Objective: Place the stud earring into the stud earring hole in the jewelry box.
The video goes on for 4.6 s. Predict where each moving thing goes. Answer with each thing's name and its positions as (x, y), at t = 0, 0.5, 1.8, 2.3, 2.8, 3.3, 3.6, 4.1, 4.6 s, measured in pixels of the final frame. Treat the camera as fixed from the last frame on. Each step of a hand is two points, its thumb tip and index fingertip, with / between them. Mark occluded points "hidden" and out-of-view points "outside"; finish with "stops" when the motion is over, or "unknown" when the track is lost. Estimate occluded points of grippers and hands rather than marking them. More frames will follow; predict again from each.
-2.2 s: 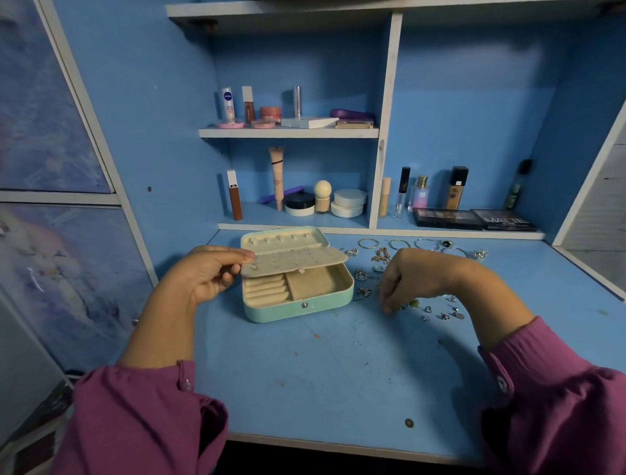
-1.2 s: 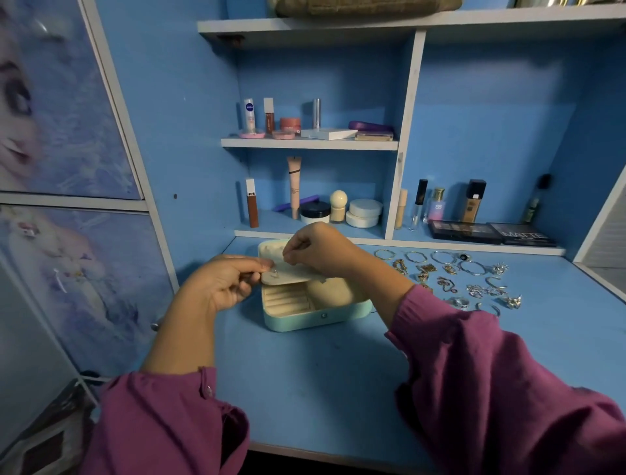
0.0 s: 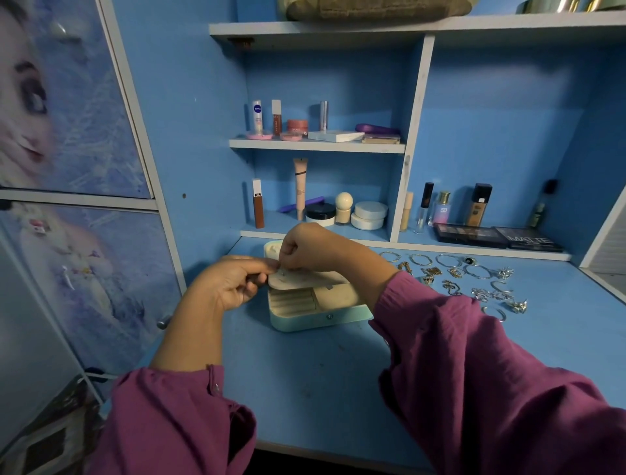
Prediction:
mint green jewelry box with perforated flap: (318, 291) (318, 290) (313, 292) (320, 283) (314, 272) stops
small silver stud earring: hidden hidden hidden hidden hidden hidden hidden (481, 325) (413, 270)
left hand: (275, 271)/(278, 267) (275, 274)/(279, 266) (274, 270)/(279, 266) (276, 265)/(279, 258) (273, 250)/(277, 243) (271, 251)/(274, 247) (271, 252)/(273, 247) (271, 252)/(275, 249) (271, 262)/(281, 254)
right hand: (284, 258)/(290, 263) (284, 258)/(290, 262) (282, 259)/(288, 264) (375, 237)/(375, 244) (433, 279)/(433, 283) (464, 306)/(462, 305) (486, 327)/(479, 320) (477, 323)/(479, 325) (415, 273)/(416, 277)

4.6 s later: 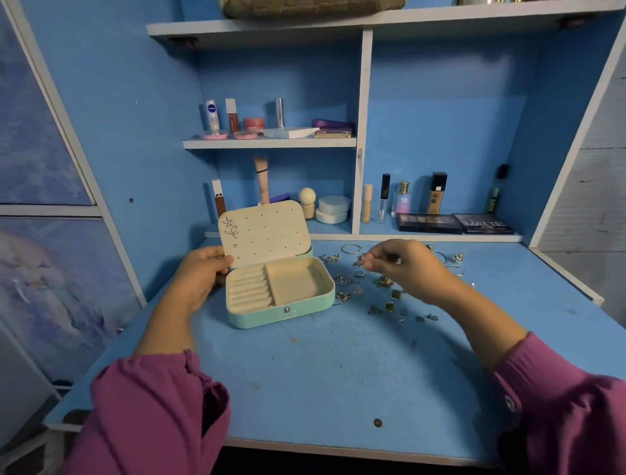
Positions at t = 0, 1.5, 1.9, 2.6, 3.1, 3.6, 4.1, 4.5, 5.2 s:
mint green jewelry box with perforated flap: (276, 268) (271, 270) (271, 270) (275, 268) (275, 270) (276, 277) stops
small silver stud earring: (362, 260) (241, 255) (239, 258) hidden hidden hidden hidden hidden hidden
tiny earring back: hidden hidden hidden hidden hidden hidden (371, 304) (371, 307) (338, 262)
left hand: (230, 262)/(240, 253) (231, 258)/(234, 248) (239, 260)/(236, 247) (238, 257)/(230, 251) (243, 265)/(238, 257) (226, 258)/(233, 254) (233, 264)/(234, 257) stops
right hand: (364, 263)/(364, 267) (249, 253)/(241, 257) (247, 251)/(245, 255) (285, 251)/(283, 254) (361, 259)/(361, 261) (375, 298)/(372, 296) (369, 299)/(369, 302) (372, 302)/(370, 304) (335, 257)/(335, 263)

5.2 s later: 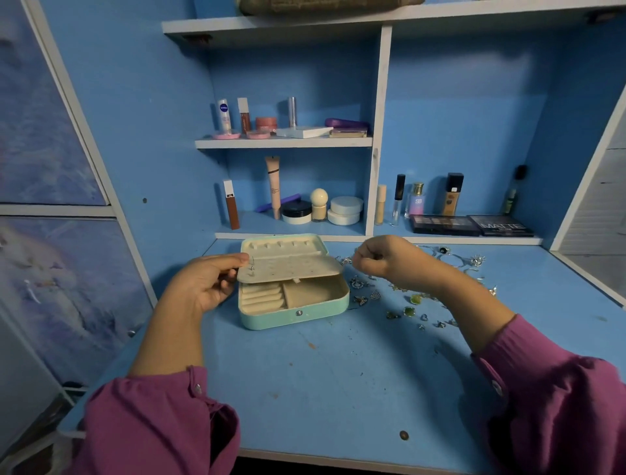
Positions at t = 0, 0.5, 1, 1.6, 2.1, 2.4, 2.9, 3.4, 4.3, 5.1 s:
mint green jewelry box with perforated flap: (291, 283) (289, 284) (288, 285) (289, 287) (289, 287) (288, 287) (291, 283) (292, 276) (288, 270) (289, 271)
tiny earring back: (355, 264) (256, 252) (251, 255) (249, 257) (249, 256) (250, 258) hidden hidden hidden hidden
right hand: (352, 260)/(352, 265) (265, 249)/(271, 258) (254, 247)/(260, 255) (247, 251)/(256, 256) (251, 250)/(256, 254) (254, 250)/(259, 256) (278, 241)/(276, 248) (350, 254)/(350, 257) (341, 282)/(338, 279) (340, 281)/(339, 277)

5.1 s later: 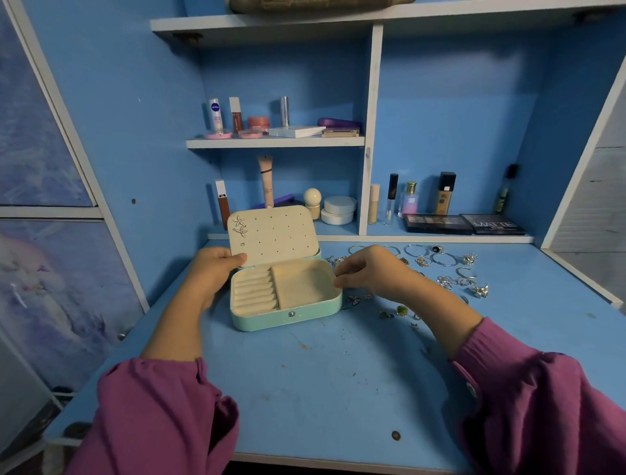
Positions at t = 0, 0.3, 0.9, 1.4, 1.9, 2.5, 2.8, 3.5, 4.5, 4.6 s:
small silver stud earring: hidden hidden hidden (416, 325) (416, 325) (416, 328) (364, 275) (266, 227) (256, 218) (256, 218)
left hand: (246, 256)/(248, 260) (244, 255)/(245, 262) (238, 257)/(242, 258) (246, 263)/(245, 260) (246, 264)/(245, 261) (242, 257)/(240, 255) (243, 257)/(245, 256) (241, 251)/(241, 247) stops
right hand: (333, 281)/(332, 277) (333, 282)/(332, 279) (335, 285)/(332, 281) (353, 288)/(349, 286) (398, 306)/(392, 303) (409, 327)/(407, 321) (363, 270)/(363, 273) (266, 224)/(266, 225) (257, 213)/(255, 213) (256, 213)/(254, 213)

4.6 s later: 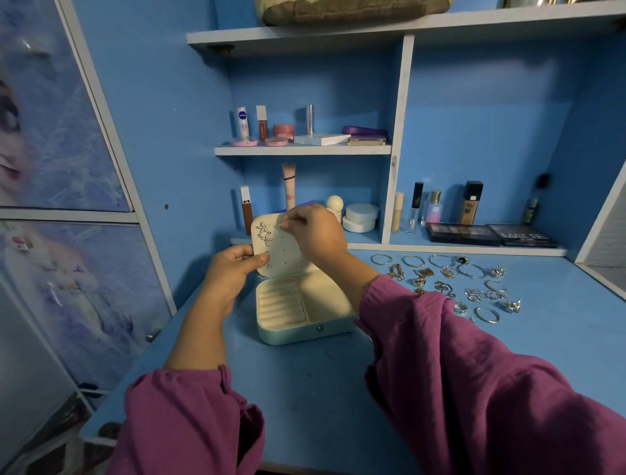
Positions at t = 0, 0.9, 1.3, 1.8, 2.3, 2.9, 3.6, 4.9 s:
mint green jewelry box with perforated flap: (302, 280) (303, 280) (303, 281) (303, 281) (306, 286) (303, 298) (307, 293) (317, 292)
left hand: (267, 256)/(267, 251) (266, 256)/(267, 250) (266, 257)/(268, 250) (266, 258)/(268, 250) (244, 226)/(260, 242) (281, 290)/(286, 285) (287, 297)/(294, 289) (285, 295)/(294, 288)
right hand: (282, 220)/(280, 219) (284, 225)/(281, 222) (286, 222)/(284, 221) (286, 218)/(293, 208) (287, 231)/(294, 223) (306, 285)/(309, 285) (308, 291)/(310, 290) (409, 320)/(403, 321)

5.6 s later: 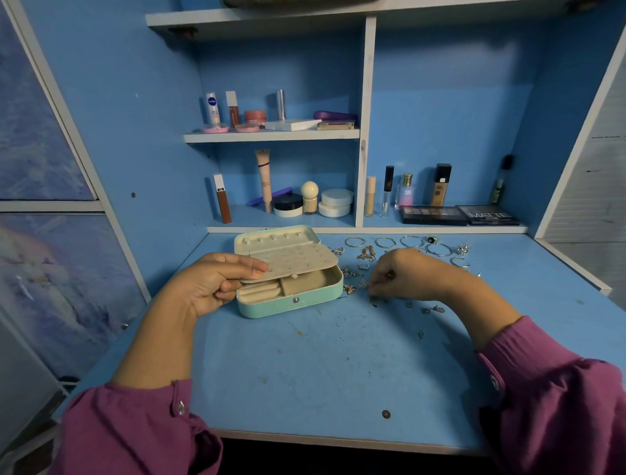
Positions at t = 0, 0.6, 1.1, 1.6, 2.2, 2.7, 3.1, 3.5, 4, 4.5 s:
tiny earring back: (370, 292) (363, 265) (344, 258) (268, 265) (265, 265) (268, 266) stops
right hand: (369, 292)/(370, 293) (369, 268)/(368, 275) (344, 262)/(343, 259) (272, 261)/(270, 263) (271, 262)/(264, 264) (271, 262)/(269, 263) (267, 270)/(267, 270) (267, 268)/(269, 267) (268, 269)/(269, 266) (269, 269)/(275, 268)

